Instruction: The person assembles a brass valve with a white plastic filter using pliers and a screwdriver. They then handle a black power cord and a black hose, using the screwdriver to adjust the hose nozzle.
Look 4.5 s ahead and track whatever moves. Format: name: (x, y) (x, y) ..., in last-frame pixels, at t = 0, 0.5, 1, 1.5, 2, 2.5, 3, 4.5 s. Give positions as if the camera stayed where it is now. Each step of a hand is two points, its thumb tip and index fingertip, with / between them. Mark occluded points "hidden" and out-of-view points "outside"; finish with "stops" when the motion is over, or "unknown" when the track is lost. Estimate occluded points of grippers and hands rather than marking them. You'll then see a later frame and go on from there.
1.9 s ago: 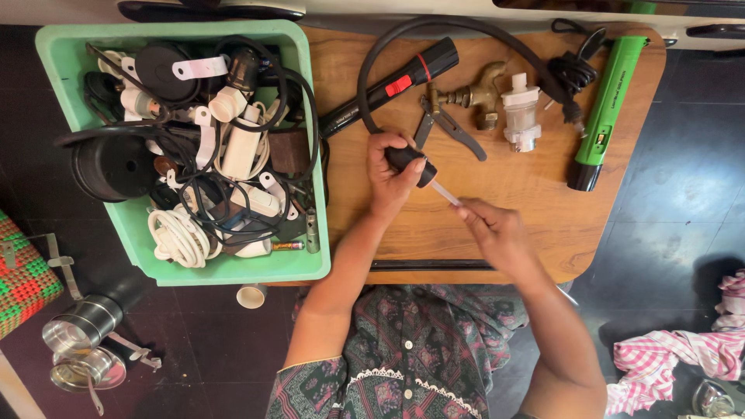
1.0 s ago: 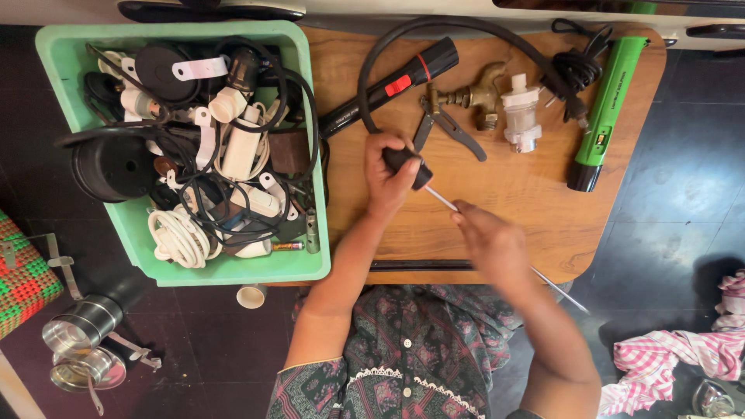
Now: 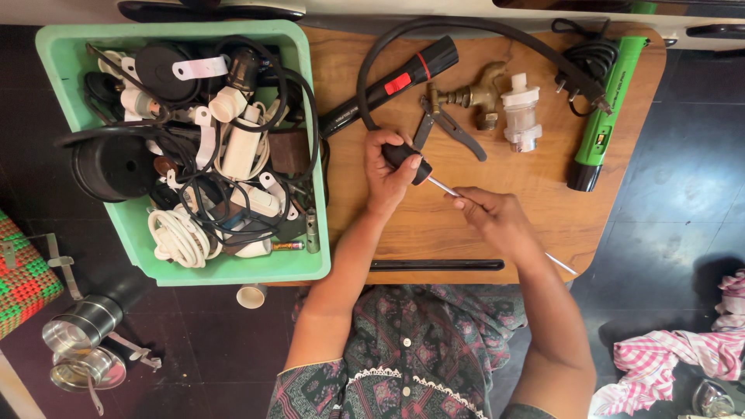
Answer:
long thin metal rod: (503, 226) (519, 241) (521, 243) (526, 249) (530, 247) (537, 232) (529, 238) (490, 252)
right hand: (457, 199)/(452, 193) (461, 209)/(463, 192) (465, 205)/(465, 189) (469, 204)/(468, 184) (477, 205)/(469, 180) (473, 201)/(469, 178) (464, 203)/(466, 181) (445, 212)/(438, 196)

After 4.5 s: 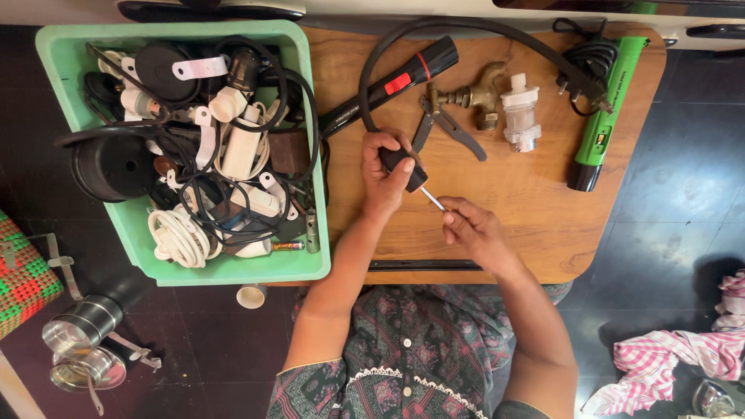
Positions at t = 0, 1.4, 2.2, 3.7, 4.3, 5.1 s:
long thin metal rod: (489, 253) (539, 253) (501, 251) (491, 254) (495, 244) (504, 248)
left hand: (412, 160)/(394, 145) (424, 154)/(404, 141) (428, 160)/(408, 148) (420, 159)/(401, 147) (428, 156)/(409, 145) (412, 155)/(398, 145)
right hand: (444, 212)/(437, 196) (471, 206)/(469, 191) (448, 208)/(446, 202) (449, 209)/(448, 202) (453, 206)/(457, 201) (460, 230)/(467, 220)

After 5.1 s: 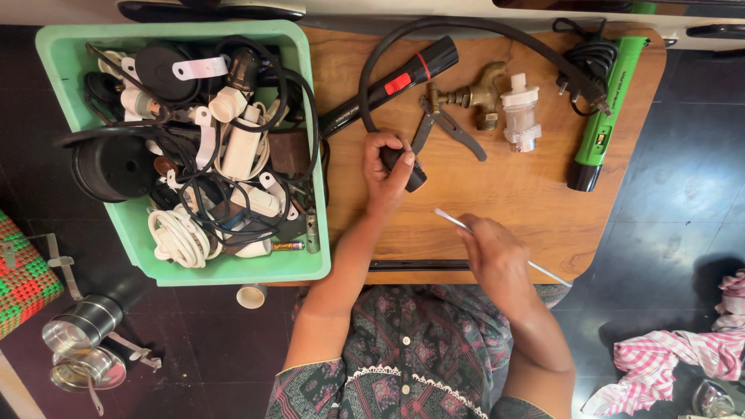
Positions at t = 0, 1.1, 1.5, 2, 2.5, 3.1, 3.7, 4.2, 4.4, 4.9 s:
long thin metal rod: (503, 248) (544, 175) (500, 169) (500, 175) (509, 244) (487, 247) (491, 245) (504, 240) (502, 247) (496, 251)
left hand: (412, 155)/(398, 146) (430, 159)/(426, 150) (419, 154)/(409, 145) (404, 156)/(399, 154) (392, 145)/(391, 137) (404, 145)/(400, 134) (406, 144)/(401, 130) (406, 143)/(384, 120) (405, 143)/(367, 117) (390, 146)/(364, 114)
right hand: (459, 230)/(466, 220) (639, 199)/(627, 188) (571, 181)/(554, 173) (481, 197)/(495, 182) (500, 239)/(486, 222) (467, 228)/(463, 214) (461, 221)/(470, 214) (466, 220)/(471, 210) (463, 221)/(472, 214) (469, 230)/(461, 213)

